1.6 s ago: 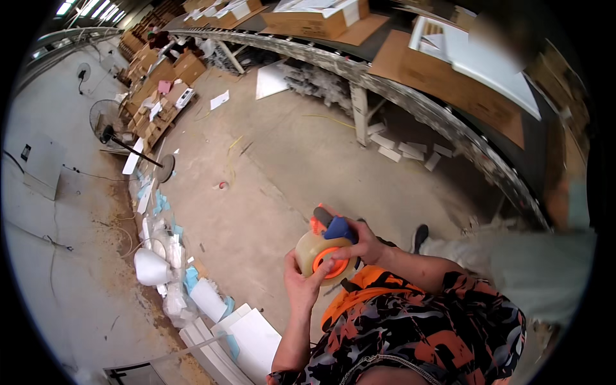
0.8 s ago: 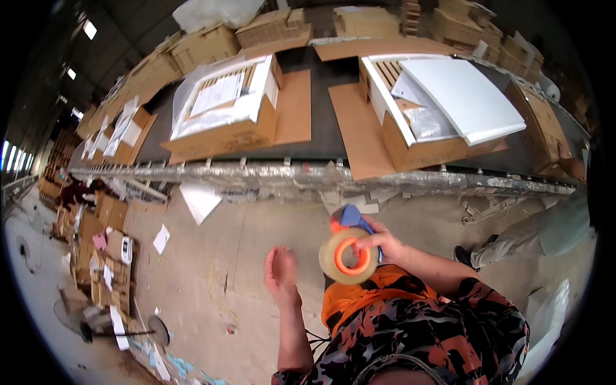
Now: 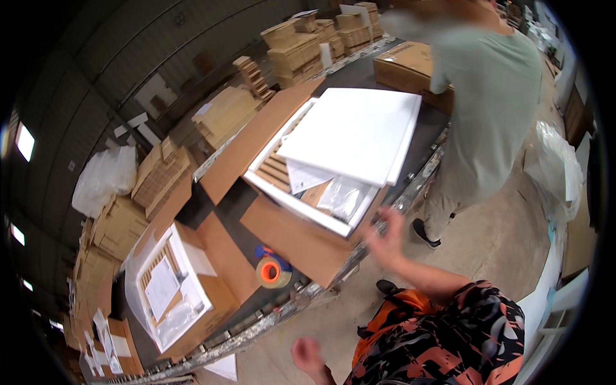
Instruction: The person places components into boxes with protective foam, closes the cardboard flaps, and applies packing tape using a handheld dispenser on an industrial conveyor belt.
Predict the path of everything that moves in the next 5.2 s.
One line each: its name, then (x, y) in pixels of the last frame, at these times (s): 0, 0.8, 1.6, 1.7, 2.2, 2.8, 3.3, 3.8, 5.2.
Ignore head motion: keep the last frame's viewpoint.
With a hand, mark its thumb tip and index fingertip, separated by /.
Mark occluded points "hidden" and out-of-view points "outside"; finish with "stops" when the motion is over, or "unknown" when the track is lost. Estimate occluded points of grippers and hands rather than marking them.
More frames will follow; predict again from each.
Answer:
white foam sheet: (348, 133) (290, 131) (141, 297) (158, 298) (198, 279) (172, 253) (190, 260) stops
white foam sheet: (404, 144) (369, 134) (326, 143) stops
brown sweeek cardboard box: (178, 287) (178, 287) (178, 287) (178, 287) (178, 287) (178, 287) (178, 287) (178, 287) (200, 276)
left hand: (311, 343)/(302, 339) (275, 168)/(267, 168) (183, 376)/(178, 370) outside/(188, 378) (183, 381)/(185, 373) (188, 331)/(180, 324) (204, 326)/(197, 321) (206, 329)/(201, 321) (192, 353)/(191, 349)
right hand: (365, 230)/(380, 212) (375, 154)/(394, 134) (349, 187)/(346, 172) (319, 196)/(312, 162) (235, 273)/(230, 249) (186, 245)/(188, 240) (199, 289)/(185, 275) (209, 336)/(209, 309) (248, 277)/(249, 253)

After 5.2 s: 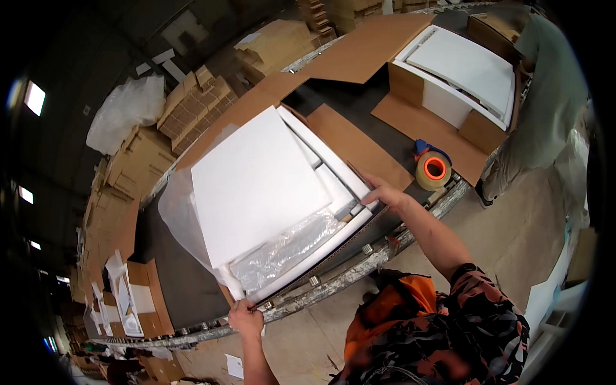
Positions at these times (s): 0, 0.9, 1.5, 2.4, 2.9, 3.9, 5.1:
white foam sheet: (258, 185) (264, 196) (283, 220) (286, 213) (292, 229) (292, 229) hidden
brown sweeek cardboard box: (281, 202) (267, 251) (267, 251) (277, 229) (273, 207) (286, 220) (274, 229)
left hand: (252, 312)/(252, 307) (223, 273)/(218, 272) (254, 308)/(232, 304) (294, 317)/(275, 301) (294, 326)/(288, 297) (297, 314)/(285, 283) (314, 301)/(300, 267)
right hand: (363, 201)/(354, 173) (314, 222)/(329, 193) (339, 259)/(353, 215) (334, 299)/(317, 251) (317, 162)/(309, 131) (392, 149)/(399, 137) (378, 260)/(377, 251)

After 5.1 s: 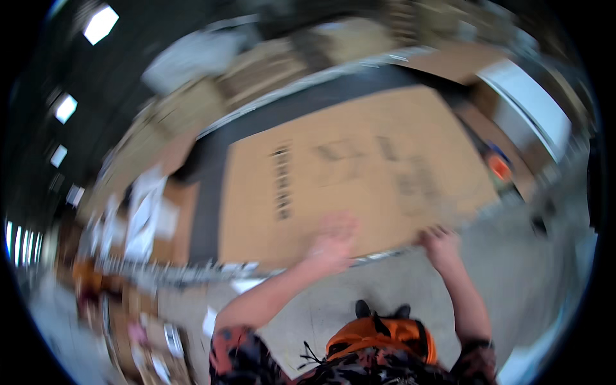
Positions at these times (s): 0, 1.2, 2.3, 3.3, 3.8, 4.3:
orange and blue tape dispenser with clear tape roll: (498, 166) (498, 166) (498, 166) (467, 274) (461, 270) (451, 284)
brown sweeek cardboard box: (346, 178) (410, 187) (445, 172) (430, 179) (451, 164) (451, 164)
left hand: (352, 262)/(355, 222) (386, 100)/(369, 96) (440, 252)/(450, 211) (475, 243)/(477, 220) (481, 237)/(474, 226) (478, 232)/(474, 226)
right hand: (421, 244)/(423, 234) (453, 222)/(459, 209) (483, 218)/(482, 214) (483, 275)/(483, 247) (475, 273)/(478, 244) (472, 288)/(463, 255)

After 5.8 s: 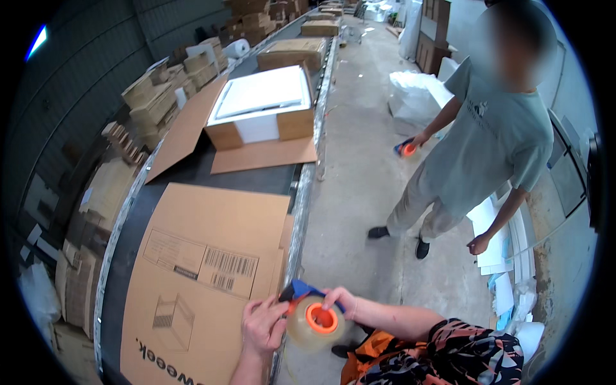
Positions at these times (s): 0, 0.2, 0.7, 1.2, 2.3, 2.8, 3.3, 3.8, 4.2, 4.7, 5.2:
orange and blue tape dispenser with clear tape roll: (313, 317) (324, 300) (324, 312) (342, 323) (393, 200) (297, 234) (298, 238) (293, 241) (333, 256) (321, 250) (318, 252)
left hand: (286, 316)/(287, 306) (295, 301)/(298, 290) (286, 298)/(291, 296) (286, 293)/(285, 283) (291, 289)/(258, 265) (292, 289)/(264, 266) unknown
right hand: (328, 305)/(303, 302) (339, 291)/(311, 287) (336, 302)/(310, 300) (356, 309)/(324, 317) (406, 207)/(381, 193) (292, 237)/(275, 226) (296, 241)/(286, 234) (311, 251)/(290, 238) (357, 268)/(328, 252) (317, 278)/(315, 267) (319, 264)/(321, 241)

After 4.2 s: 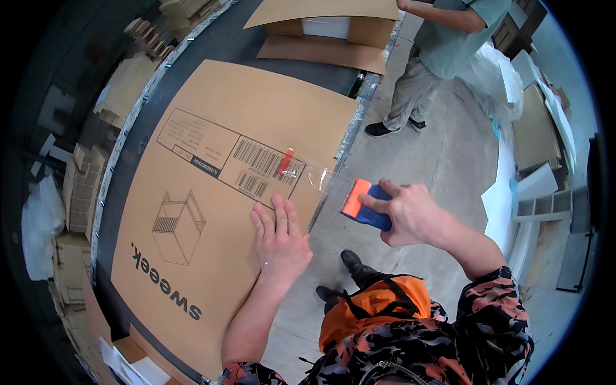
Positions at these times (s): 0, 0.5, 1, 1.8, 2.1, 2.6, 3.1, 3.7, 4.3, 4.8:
orange and blue tape dispenser with clear tape roll: (371, 205) (355, 190) (351, 193) (257, 167) (304, 95) stops
brown sweeek cardboard box: (217, 197) (217, 197) (217, 197) (217, 197) (217, 197) (217, 193) (226, 189) (233, 192) (244, 158) (246, 141)
left hand: (303, 239)/(286, 202) (298, 238)/(283, 203) (309, 208)/(285, 148) (268, 309)/(231, 297) (278, 295)/(253, 289) (276, 265)/(262, 267) (290, 266)/(279, 267) (300, 253)/(296, 251) (279, 248)/(275, 245) (290, 252)/(257, 205)
right hand: (393, 229)/(368, 200) (342, 221)/(343, 208) (350, 207)/(361, 181) (269, 166)/(260, 129) (246, 224)/(218, 214) (152, 173)/(150, 160) (127, 201)/(134, 180) (139, 194)/(144, 172) (319, 203)/(292, 183) (301, 220)/(283, 195)

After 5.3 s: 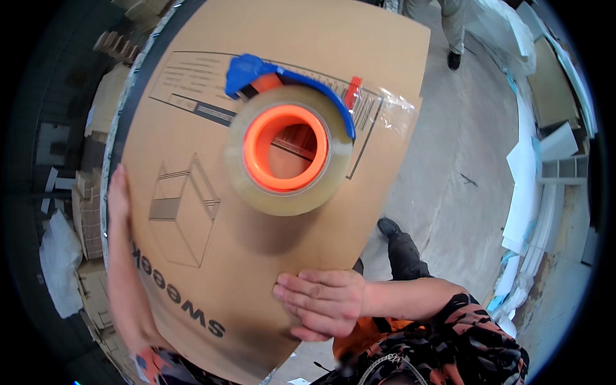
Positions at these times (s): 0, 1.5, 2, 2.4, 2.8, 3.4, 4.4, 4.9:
orange and blue tape dispenser with clear tape roll: (286, 140) (299, 102) (304, 254) (395, 273) (422, 261) (365, 226) (244, 355) (362, 342)
brown sweeek cardboard box: (250, 193) (238, 172) stops
left hand: (123, 169)/(125, 172) (328, 285)/(297, 244) (333, 274)/(303, 235) (326, 276)/(297, 237) (325, 279)/(297, 241) (326, 281)/(289, 248) (320, 300)/(235, 318) (314, 297)/(242, 302)
right hand: (296, 320)/(295, 298) (324, 86)/(303, 63) (274, 197)/(254, 163) (388, 243)/(352, 211) (447, 280)/(416, 249) (388, 258)/(369, 225) (240, 324)/(229, 271) (396, 340)/(371, 312)

